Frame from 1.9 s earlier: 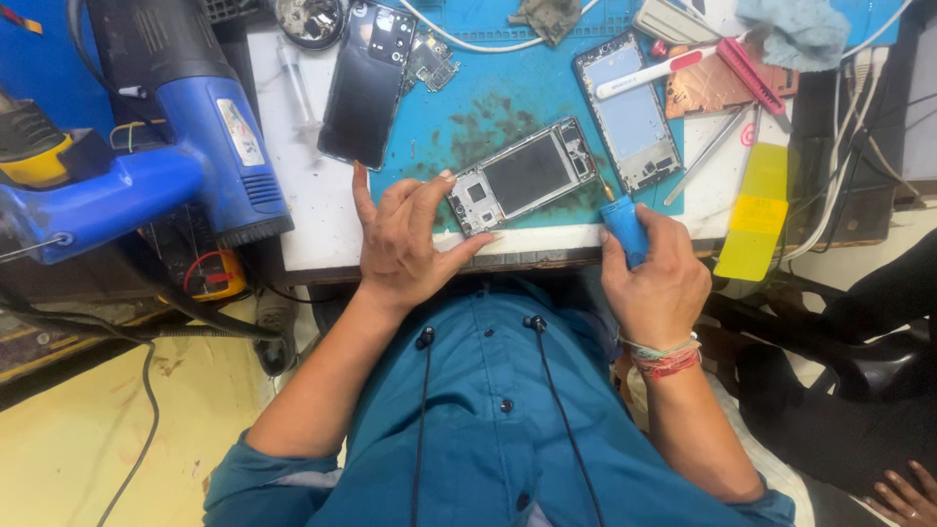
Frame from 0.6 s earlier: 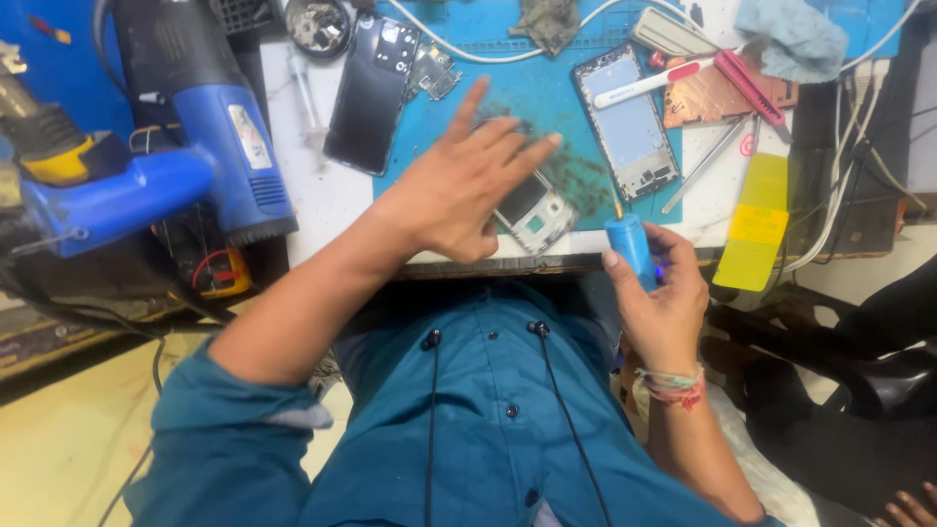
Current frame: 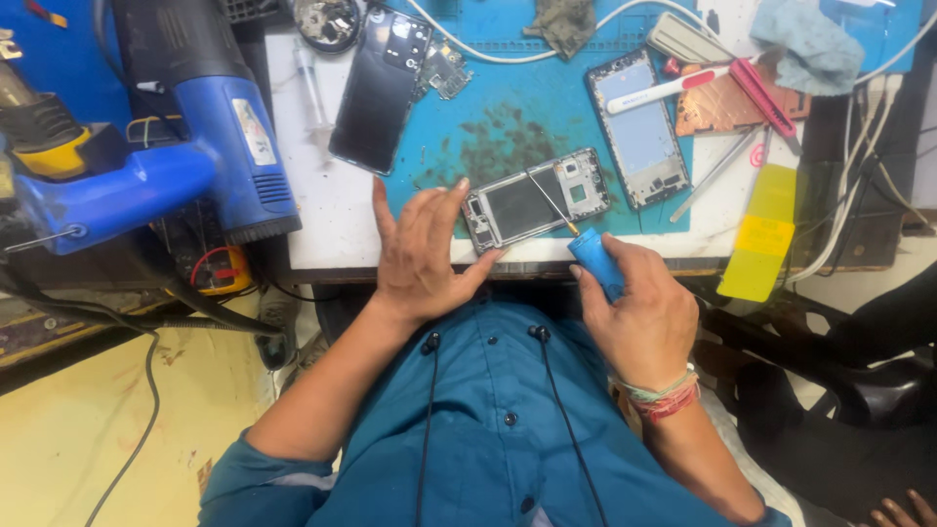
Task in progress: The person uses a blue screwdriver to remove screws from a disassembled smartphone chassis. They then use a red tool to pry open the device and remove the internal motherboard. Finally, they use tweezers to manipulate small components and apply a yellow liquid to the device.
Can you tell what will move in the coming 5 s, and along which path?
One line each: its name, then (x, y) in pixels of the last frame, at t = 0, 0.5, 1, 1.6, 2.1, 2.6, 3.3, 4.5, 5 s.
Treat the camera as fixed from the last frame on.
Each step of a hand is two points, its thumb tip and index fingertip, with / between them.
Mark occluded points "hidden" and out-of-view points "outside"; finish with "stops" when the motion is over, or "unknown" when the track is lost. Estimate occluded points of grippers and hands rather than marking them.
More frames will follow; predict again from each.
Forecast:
silver phone chassis frame: (534, 199) (533, 193) (534, 194) (532, 194) (531, 196) (532, 195) (532, 195) (524, 182) (523, 182)
blue electric screwdriver: (596, 261) (551, 267) (537, 269) (543, 265) (547, 265) (534, 269) (529, 274) (527, 284) (534, 261)
left hand: (498, 254)/(460, 176) (499, 257)/(451, 192) (498, 256)/(465, 212) (497, 254)/(466, 214) (494, 255)/(465, 215) (495, 253)/(466, 215) (492, 251)/(465, 211) (492, 247)/(443, 188) (486, 244)/(441, 179)
right hand: (579, 269)/(607, 237) (540, 278)/(558, 245) (529, 283)/(546, 251) (536, 282)/(549, 247) (535, 279)/(553, 245) (527, 287)/(541, 249) (520, 286)/(537, 252) (517, 297)/(538, 263) (520, 272)/(540, 237)

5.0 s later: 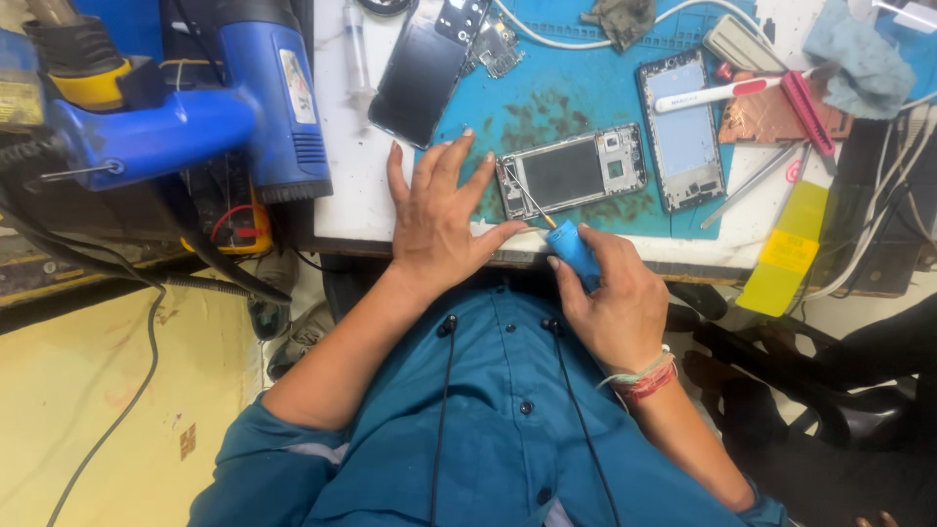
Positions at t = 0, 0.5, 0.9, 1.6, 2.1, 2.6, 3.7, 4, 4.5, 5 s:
blue electric screwdriver: (574, 252) (572, 255) (577, 255) (586, 249) (589, 253) (589, 260) (590, 264) (592, 262) (596, 258) (592, 254)
right hand: (557, 261)/(583, 229) (557, 266)/(579, 233) (560, 267)/(584, 234) (571, 259)/(594, 229) (575, 264)/(594, 233) (576, 273)/(593, 242) (578, 276)/(599, 246) (581, 277)/(599, 244) (583, 267)/(604, 236) (583, 267)/(597, 235)

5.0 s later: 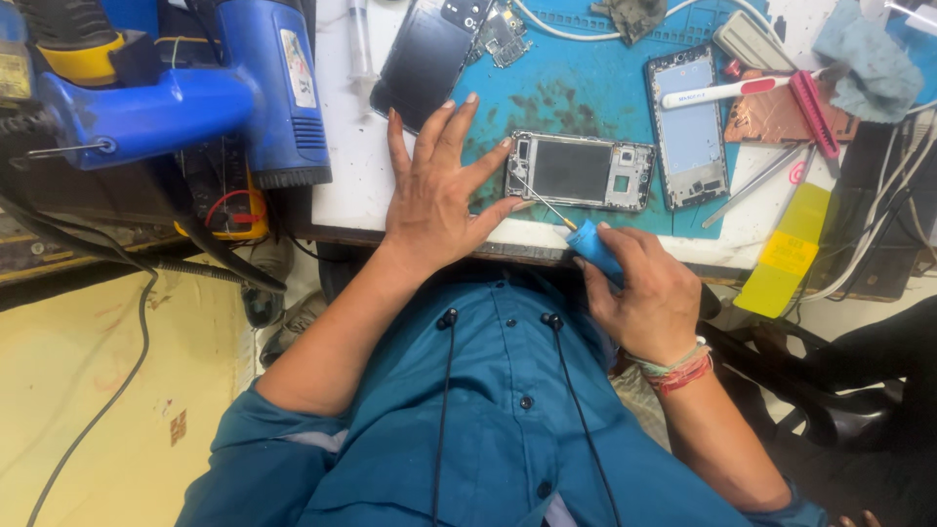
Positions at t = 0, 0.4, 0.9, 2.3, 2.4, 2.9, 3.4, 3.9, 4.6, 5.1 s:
silver phone chassis frame: (580, 171) (578, 171) (577, 174) (576, 186) (576, 186) (576, 186) (576, 186) (607, 185) (579, 161) (572, 156)
blue electric screwdriver: (596, 250) (597, 249) (602, 254) (595, 281) (594, 290) (621, 349) (748, 307) (687, 287) (692, 301) (692, 302)
left hand: (524, 207)/(508, 148) (522, 206)/(506, 147) (521, 209)/(507, 154) (502, 249)/(510, 238) (500, 261)/(502, 253) (501, 305)/(506, 301) (492, 165)/(454, 98) (604, 213)/(594, 182) (588, 249)/(592, 216) (601, 242)/(612, 203)
right hand: (586, 263)/(602, 232) (589, 264)/(602, 231) (594, 271)/(603, 233) (584, 303)/(598, 263) (582, 315)/(592, 272) (619, 379)/(602, 331) (745, 310)/(751, 278) (683, 282)/(694, 260) (664, 302)/(701, 279) (666, 306)/(701, 284)

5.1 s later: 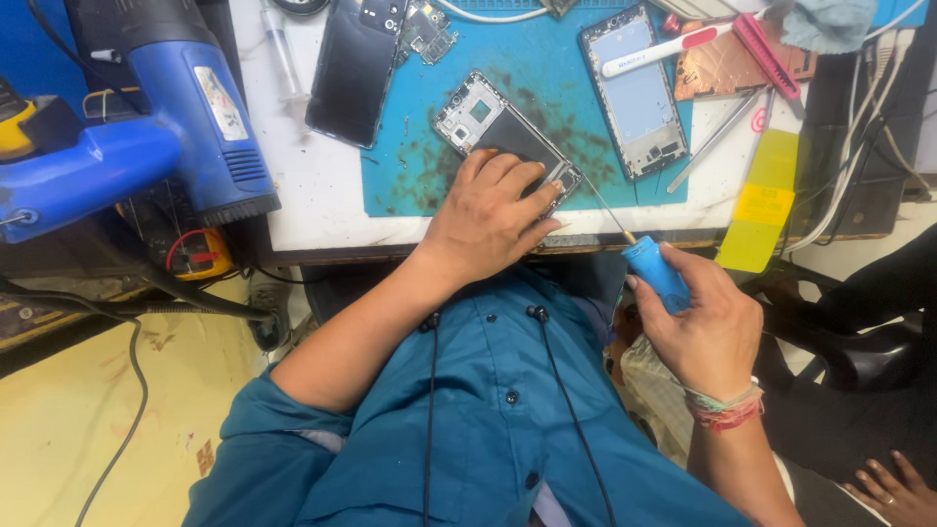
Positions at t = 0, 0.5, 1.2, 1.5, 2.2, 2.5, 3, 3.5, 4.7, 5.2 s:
silver phone chassis frame: (507, 143) (505, 142) (505, 141) (505, 142) (503, 140) (499, 141) (496, 139) (502, 141) (509, 135) (518, 107)
blue electric screwdriver: (654, 272) (641, 258) (630, 249) (623, 243) (601, 207) (585, 194) (705, 127) (792, 122) stops
left hand: (553, 225)/(556, 184) (553, 224)/(555, 183) (552, 225)/(554, 183) (552, 225)/(554, 183) (551, 225)/(551, 180) (550, 224)/(543, 178) (545, 221)/(538, 179) (549, 222)/(542, 180) (535, 241)/(541, 156) (459, 228)/(440, 187)
right hand: (633, 279)/(666, 251) (620, 267)/(650, 238) (608, 257)/(638, 228) (601, 249)/(631, 220) (586, 220)/(608, 184) (570, 205)/(591, 167) (676, 129)/(723, 103) (563, 198)/(559, 156) (524, 207)/(564, 144) (575, 132)/(610, 75)

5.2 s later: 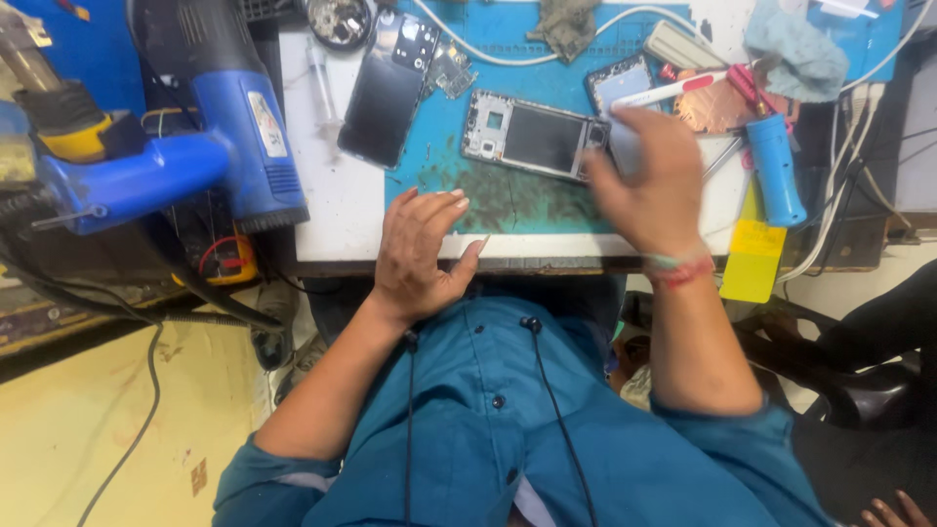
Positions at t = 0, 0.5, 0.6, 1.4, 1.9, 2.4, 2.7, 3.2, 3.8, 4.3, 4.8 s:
silver phone chassis frame: (536, 138) (539, 136) (545, 132) (541, 103) stops
black phone body with pale blue panel: (627, 114) (665, 122) (711, 106) (537, 198) (536, 201) (535, 190) (532, 191) stops
small red precision screwdriver: hidden hidden hidden hidden hidden (576, 157) (561, 162) (556, 162) (539, 153) (538, 145) (534, 143)
left hand: (476, 242)/(463, 202) (533, 180)/(533, 151) (546, 171)/(536, 154) (500, 230)/(481, 153) (502, 238)/(480, 139) (513, 238)/(482, 135) stops
right hand: (586, 162)/(619, 115) (680, 132)/(684, 133) (734, 113)/(737, 115) (679, 104)/(677, 92) (705, 58)/(699, 47) (596, 158)/(617, 129) (570, 159)/(588, 132) (561, 159)/(579, 137) (540, 151)/(536, 130) (551, 148)/(540, 123) (547, 147)/(541, 114)

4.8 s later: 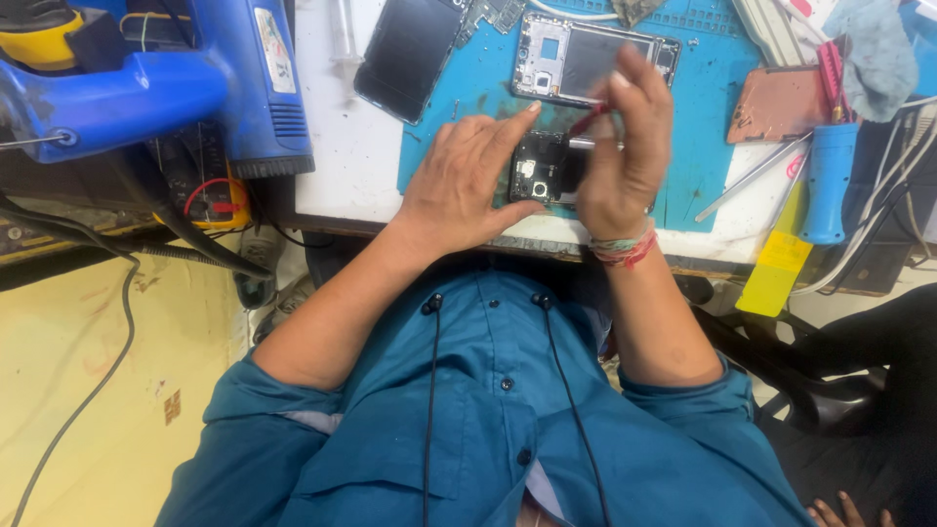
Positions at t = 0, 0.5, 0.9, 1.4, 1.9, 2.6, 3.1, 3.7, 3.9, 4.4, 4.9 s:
small red precision screwdriver: (593, 114) (605, 114) (580, 125) (561, 115) (561, 116) (579, 115) (543, 139) (544, 115) (544, 112) (566, 114) (570, 130)
left hand: (539, 214)/(535, 102) (517, 161)/(513, 151) (523, 175)/(518, 168) (478, 109)/(483, 87) (539, 206)/(516, 141) (479, 126)/(478, 97) (527, 216)/(507, 139) (528, 216)/(507, 141) (527, 214)/(506, 143) (529, 215)/(508, 138) (492, 154)/(495, 110)
right hand: (605, 120)/(612, 82) (616, 123)/(660, 86) (583, 131)/(614, 101) (570, 118)/(565, 90) (571, 114)/(578, 81) (590, 124)/(622, 83) (533, 147)/(548, 134) (557, 124)/(556, 92) (556, 119)/(553, 87) (575, 107)/(604, 63) (577, 138)/(610, 102)

